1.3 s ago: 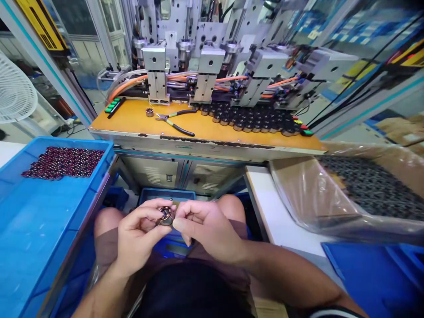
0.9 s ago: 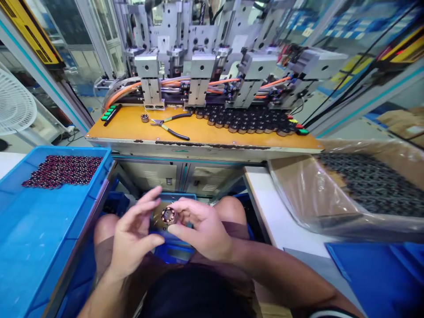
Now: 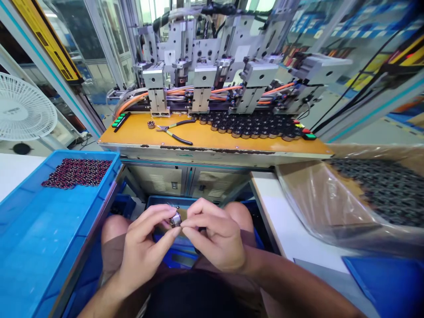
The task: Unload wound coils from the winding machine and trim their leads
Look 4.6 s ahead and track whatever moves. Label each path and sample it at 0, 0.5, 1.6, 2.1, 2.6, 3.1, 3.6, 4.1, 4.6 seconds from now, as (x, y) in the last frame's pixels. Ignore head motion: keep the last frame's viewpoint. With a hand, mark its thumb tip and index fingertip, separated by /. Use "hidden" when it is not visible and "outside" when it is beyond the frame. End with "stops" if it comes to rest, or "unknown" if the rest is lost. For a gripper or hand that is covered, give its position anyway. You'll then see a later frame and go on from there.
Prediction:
copper-wound stator coil: (174, 220) (169, 218) (144, 221) (145, 214) (155, 214) (156, 215) (158, 218) (157, 220) (159, 224)
green and black cutting pliers: (172, 132) (172, 132) (169, 133) (199, 198) (186, 243) (184, 242) (188, 237) (194, 246) (186, 247)
left hand: (176, 229)/(178, 215) (171, 226)/(176, 218) (143, 231)/(144, 225) (144, 224)/(144, 218) (154, 224)/(155, 217) (155, 226)/(156, 218) (157, 226)/(160, 220) (155, 235)/(140, 222) (155, 238)/(143, 227)
right hand: (185, 226)/(182, 229) (211, 201)/(213, 211) (166, 141)/(169, 127) (206, 210)/(190, 190) (198, 277)/(177, 230) (193, 272)/(172, 230) (191, 259)/(176, 226) (209, 276)/(187, 232) (202, 280)/(180, 235)

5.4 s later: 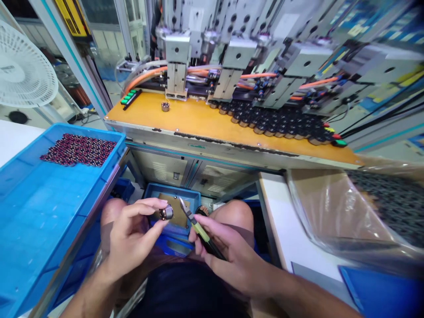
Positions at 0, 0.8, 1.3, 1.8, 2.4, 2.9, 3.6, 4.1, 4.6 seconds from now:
copper-wound stator coil: (166, 213) (69, 218) (62, 178) hidden hidden hidden hidden hidden hidden
copper-wound stator coil: (165, 107) (165, 107) (165, 107) (165, 107) (158, 109) (133, 171) (146, 210) (159, 216) (167, 224)
green and black cutting pliers: (199, 230) (189, 117) (185, 118) (187, 114) (189, 108) (189, 113) (198, 114) stops
left hand: (163, 225)/(154, 213) (72, 216)/(74, 210) (72, 168)/(69, 166) (70, 165)/(64, 160) (159, 100)/(154, 97) (140, 176)/(129, 161) (147, 221)/(131, 195) (165, 226)/(148, 199) (166, 235)/(162, 214)
right hand: (202, 255)/(186, 222) (189, 122)/(195, 119) (188, 123)/(191, 122) unknown

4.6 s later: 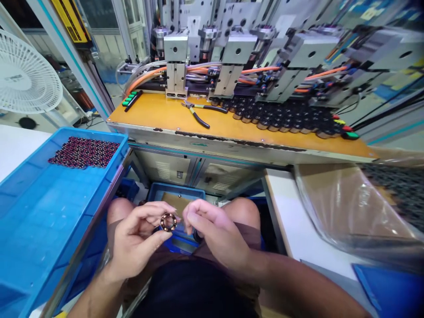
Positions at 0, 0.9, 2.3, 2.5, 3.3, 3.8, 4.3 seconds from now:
copper-wound stator coil: (168, 222) (173, 230) (179, 239) (177, 237) (178, 241) (179, 245) (180, 241)
left hand: (168, 233)/(163, 212) (175, 240)/(175, 222) (183, 257)/(183, 232) (181, 256)/(181, 228) (186, 267)/(184, 234) (178, 272)/(185, 234) (185, 266)/(190, 233)
right hand: (185, 212)/(188, 222) (190, 210)/(199, 221) (190, 225)/(191, 239) (189, 227)/(191, 238) (194, 234)/(199, 248) (195, 248)/(188, 239) (197, 243)/(194, 246)

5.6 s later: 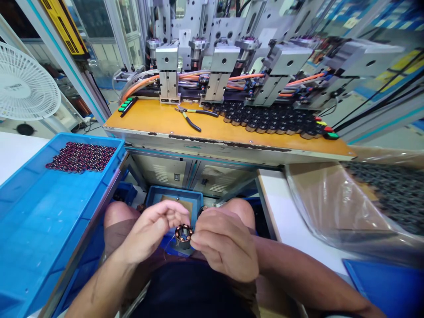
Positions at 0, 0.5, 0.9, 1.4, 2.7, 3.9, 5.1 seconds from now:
copper-wound stator coil: (184, 234) (187, 214) (190, 232) (190, 228) (175, 225) (182, 211) (188, 214)
left hand: (166, 225)/(185, 221) (184, 233)/(182, 217) (178, 218)/(196, 222) (187, 232)/(192, 224) (168, 243)/(166, 222) (181, 222)/(177, 213) (189, 222)/(192, 206)
right hand: (194, 240)/(192, 242) (199, 218)/(196, 225) (200, 234)/(197, 238) (197, 240)/(197, 231) (193, 221)/(188, 228) (190, 217)/(197, 225) (196, 223)/(191, 218)

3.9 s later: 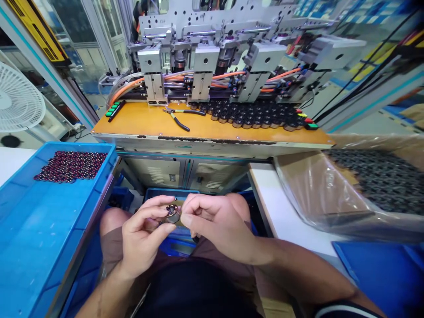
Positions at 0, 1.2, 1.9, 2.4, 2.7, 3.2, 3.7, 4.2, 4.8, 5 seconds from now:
copper-wound stator coil: (173, 213) (180, 216) (177, 218) (176, 220) (167, 223) (138, 214) (144, 210) (154, 211) (157, 212) (158, 212)
green and black cutting pliers: (178, 116) (178, 116) (178, 116) (178, 116) (178, 116) (172, 117) (195, 192) (186, 236) (186, 231) (186, 226)
left hand: (173, 224)/(168, 215) (181, 223)/(182, 207) (178, 226)/(179, 215) (174, 228)/(182, 217) (165, 232)/(172, 226) (138, 225)/(138, 219) (143, 219)/(143, 212) (152, 219)/(154, 211) (155, 220)/(157, 213) (155, 220)/(158, 212)
right hand: (180, 218)/(188, 226) (188, 224)/(182, 219) (196, 218)/(197, 226) (191, 226)/(187, 221) (177, 214)/(188, 227) (167, 121)/(175, 120) (202, 200)/(185, 181) (193, 249)/(170, 218) (192, 246)/(173, 218) (189, 242)/(174, 215)

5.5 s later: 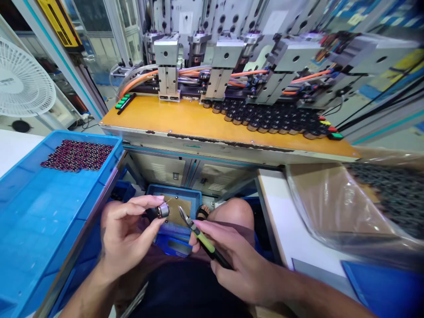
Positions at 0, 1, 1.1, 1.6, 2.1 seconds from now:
copper-wound stator coil: (162, 210) (167, 215) (167, 216) (153, 222) (59, 244)
green and black cutting pliers: (202, 237) (196, 236) (197, 237) (194, 225) (174, 117)
left hand: (159, 224)/(142, 213) (162, 230)/(149, 217) (162, 230)/(149, 217) (151, 229)/(148, 214) (52, 246)/(59, 236)
right hand: (213, 261)/(190, 223) (204, 264)/(183, 228) (204, 263)/(182, 236) (198, 235)/(181, 214) (177, 125)/(173, 112)

